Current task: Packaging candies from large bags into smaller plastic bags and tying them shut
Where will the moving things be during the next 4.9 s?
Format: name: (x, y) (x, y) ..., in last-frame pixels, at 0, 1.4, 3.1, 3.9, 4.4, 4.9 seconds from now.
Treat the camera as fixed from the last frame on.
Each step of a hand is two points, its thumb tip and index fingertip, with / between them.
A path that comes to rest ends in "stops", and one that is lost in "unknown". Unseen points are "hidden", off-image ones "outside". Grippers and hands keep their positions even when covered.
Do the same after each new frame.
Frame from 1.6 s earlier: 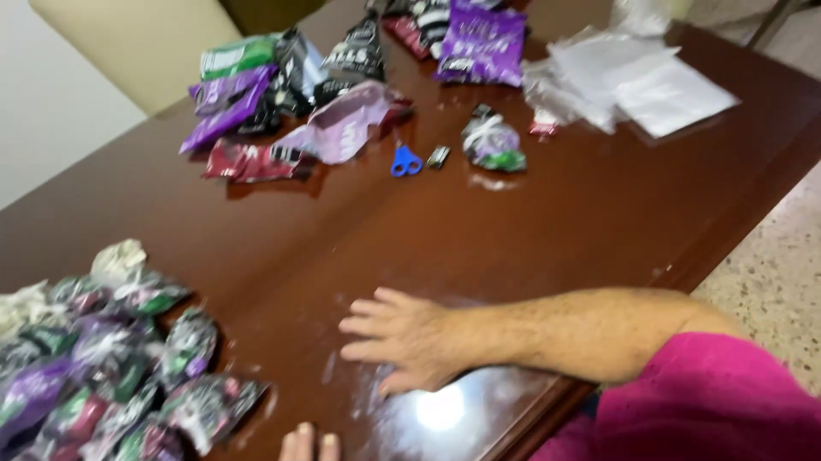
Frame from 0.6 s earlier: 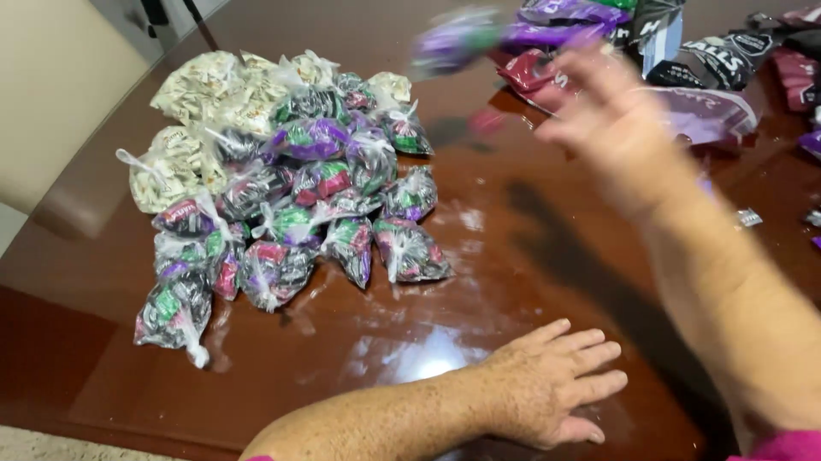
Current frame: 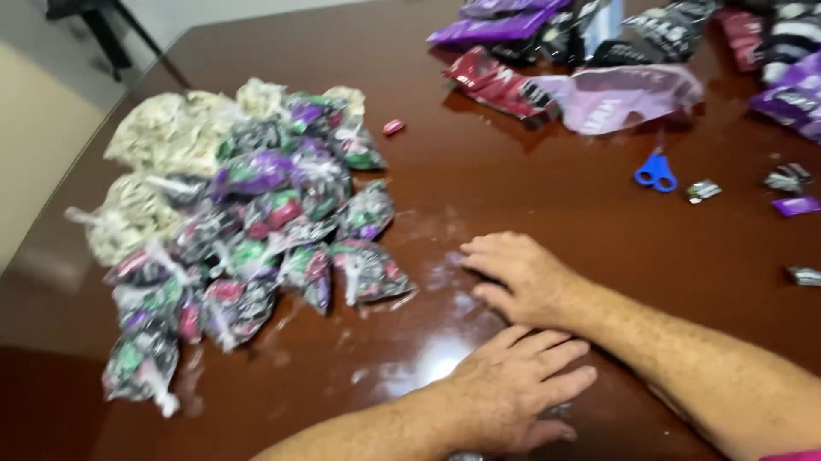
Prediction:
large purple Halls bag: (793, 92) (793, 92) outside (495, 324) (534, 276) (517, 232)
empty lilac Halls bag: (622, 97) (620, 95) (566, 66) stops
left hand: (571, 433)/(591, 372) (560, 389)/(583, 376) unknown
right hand: (478, 288)/(462, 262) (655, 117)/(652, 102) outside (640, 182)/(643, 178) (583, 230)/(575, 221) (627, 190)/(611, 194)

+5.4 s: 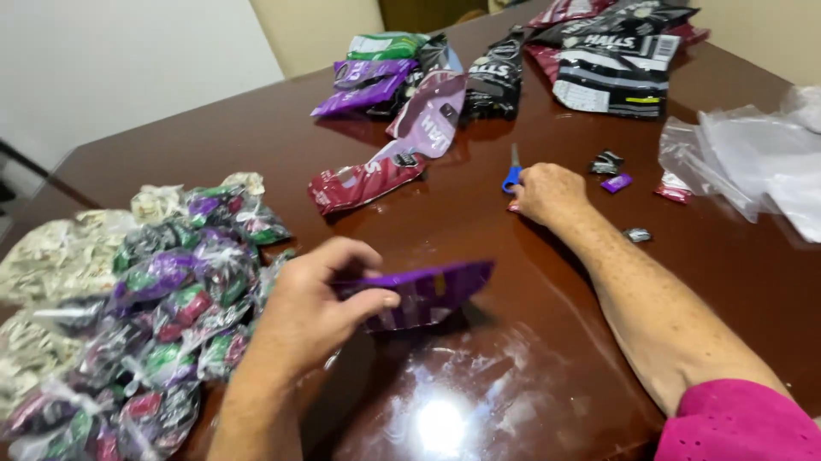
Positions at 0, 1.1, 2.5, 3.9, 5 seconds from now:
large purple Halls bag: (417, 295) (388, 291) (418, 320) (412, 335) (407, 352)
blue-handled scissors: (513, 173) (521, 187) (725, 351) (542, 274) (518, 293)
left hand: (387, 283)/(372, 260) (336, 238)/(333, 227) (435, 243)/(435, 242) (430, 265)/(441, 273) (438, 276)/(435, 283)
right hand: (514, 191)/(522, 189) (540, 198)/(534, 189) (799, 398)/(749, 354) (617, 310)/(572, 238) (587, 313)/(556, 290)

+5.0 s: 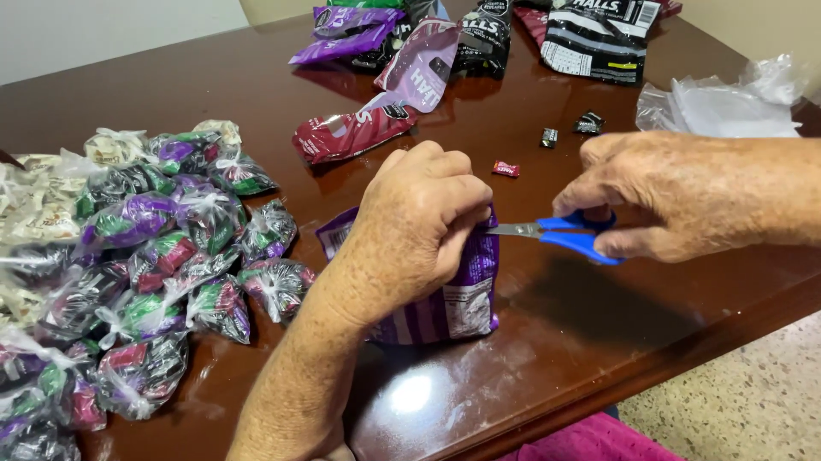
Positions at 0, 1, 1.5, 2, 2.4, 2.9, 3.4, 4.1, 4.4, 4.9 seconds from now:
large purple Halls bag: (439, 292) (459, 298) (460, 292) (453, 281) (460, 288) (442, 263) (429, 278) (415, 275) (418, 282) (427, 285)
blue-handled scissors: (552, 232) (552, 240) (553, 233) (551, 224) (529, 241) (543, 235) (551, 240) (526, 229) (507, 237) (504, 242)
left hand: (476, 213)/(474, 219) (490, 227)/(508, 231) (494, 224)/(506, 223) (499, 206)/(499, 204) (509, 220)/(516, 219) (406, 264)/(357, 144) (408, 254)/(399, 271) (411, 245)/(398, 243) (421, 256)/(412, 240) (425, 255)/(418, 241)
right hand: (603, 256)/(572, 236) (612, 283)/(599, 228) (601, 251)/(598, 238) (612, 252)/(573, 203) (582, 273)/(569, 231) (582, 246)/(569, 236) (577, 259)/(532, 219) (583, 262)/(523, 205) (563, 271)/(522, 226) (555, 279)/(515, 227)

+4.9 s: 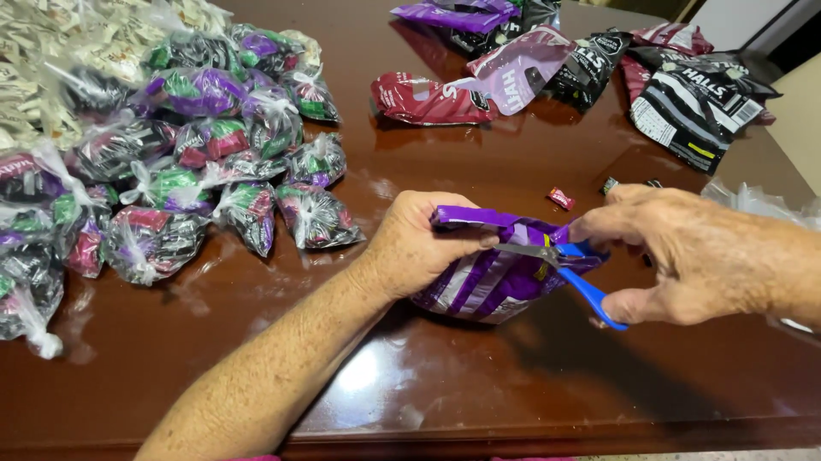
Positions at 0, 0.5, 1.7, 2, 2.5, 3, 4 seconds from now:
large purple Halls bag: (494, 269) (484, 239) (589, 273) (602, 256) (582, 230) (580, 258) (518, 242)
blue-handled scissors: (562, 262) (650, 241) (655, 268) stops
left hand: (495, 241)/(492, 227) (468, 206)/(465, 182) (520, 251)/(510, 258) (512, 232)/(498, 244) (554, 198)/(538, 218) (551, 208)/(589, 190) (485, 175)/(474, 196)
right hand: (602, 315)/(579, 252) (675, 261)/(679, 252) (586, 251)/(578, 234) (632, 268)/(580, 253) (557, 276)/(542, 257) (582, 236)/(559, 230) (568, 232)/(574, 163)

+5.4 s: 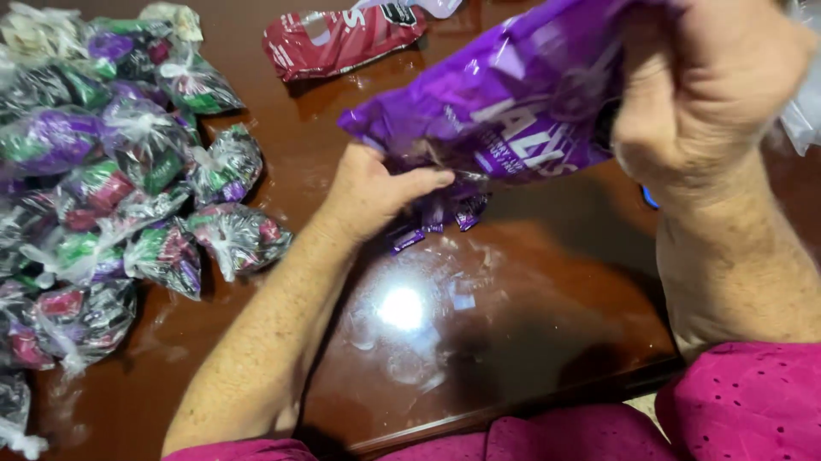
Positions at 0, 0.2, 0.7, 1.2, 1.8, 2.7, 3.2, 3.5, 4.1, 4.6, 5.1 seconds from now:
large purple Halls bag: (507, 102) (470, 115) (511, 123) (494, 149) (428, 118) (527, 2) (516, 32) (509, 50) (497, 85) (432, 45) outside
pile of purple wrapped candies: (443, 215) (443, 215) (444, 237) (454, 253) (448, 245) (453, 219) stops
left hand: (447, 176)/(433, 137) (446, 164)/(439, 123) (453, 227)/(426, 136) (472, 242)/(447, 147) (450, 221)/(407, 150) (464, 222)/(440, 129) (376, 149)/(393, 111) (390, 148)/(399, 113) (434, 179)/(413, 129) (390, 143)/(399, 145) (120, 13)/(152, 14)
right hand: (654, 18)/(619, 15) (512, 131)/(547, 49) (595, 84)/(590, 59) (592, 100)/(574, 87) (578, 87)/(601, 55) outside unknown

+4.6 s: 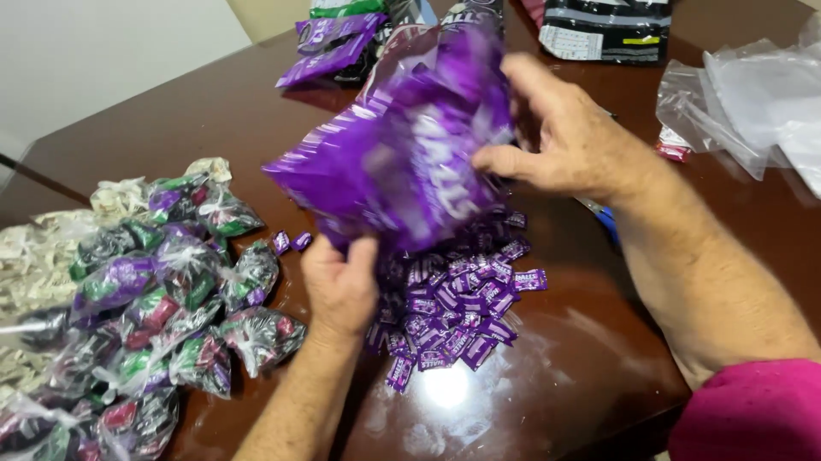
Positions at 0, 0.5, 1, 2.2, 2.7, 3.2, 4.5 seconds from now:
large purple Halls bag: (398, 154) outside (361, 44) stops
blue-handled scissors: (603, 218) (603, 218) (603, 218) (627, 235) (605, 218) stops
black and white Halls bag: (605, 31) (605, 31) (605, 31) (605, 31) (605, 31) outside (295, 90)
black wrapped candy: (546, 138) (546, 138) (546, 138) (509, 162) (522, 194) stops
left hand: (368, 237)/(376, 237) (169, 194)/(189, 189) (307, 227)/(304, 221) (371, 234)/(368, 206) (369, 240)/(365, 210) (380, 238)/(372, 212) (382, 238)/(372, 212)
right hand: (477, 163)/(477, 87) (548, 59)/(565, 54) (335, 192)/(331, 179) (508, 172)/(509, 167) (618, 49)/(640, 2) (603, 37)/(597, 32) (540, 60)/(539, 26)

